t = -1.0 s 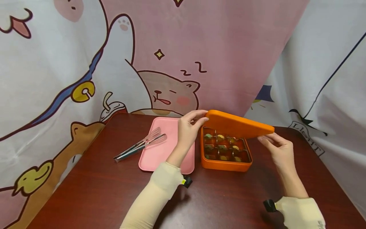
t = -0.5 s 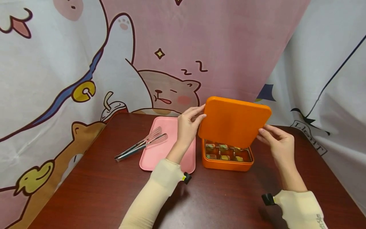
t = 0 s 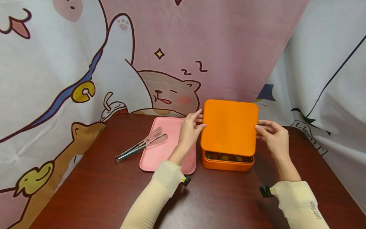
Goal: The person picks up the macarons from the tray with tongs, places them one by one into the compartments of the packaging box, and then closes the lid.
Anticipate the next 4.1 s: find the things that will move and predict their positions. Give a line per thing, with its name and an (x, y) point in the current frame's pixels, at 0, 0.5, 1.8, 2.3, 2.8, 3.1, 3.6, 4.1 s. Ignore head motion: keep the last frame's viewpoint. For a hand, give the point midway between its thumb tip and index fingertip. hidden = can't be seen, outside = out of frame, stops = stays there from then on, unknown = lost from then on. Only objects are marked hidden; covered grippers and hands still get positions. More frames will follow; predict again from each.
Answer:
orange square box lid: (230, 128) (229, 137) (228, 141) (228, 141) (227, 141) (227, 142) stops
left hand: (209, 117) (211, 132) (210, 137) (210, 136) (210, 136) (209, 138) (208, 141) (206, 140)
right hand: (261, 124) (257, 132) (252, 137) (252, 137) (251, 138) stops

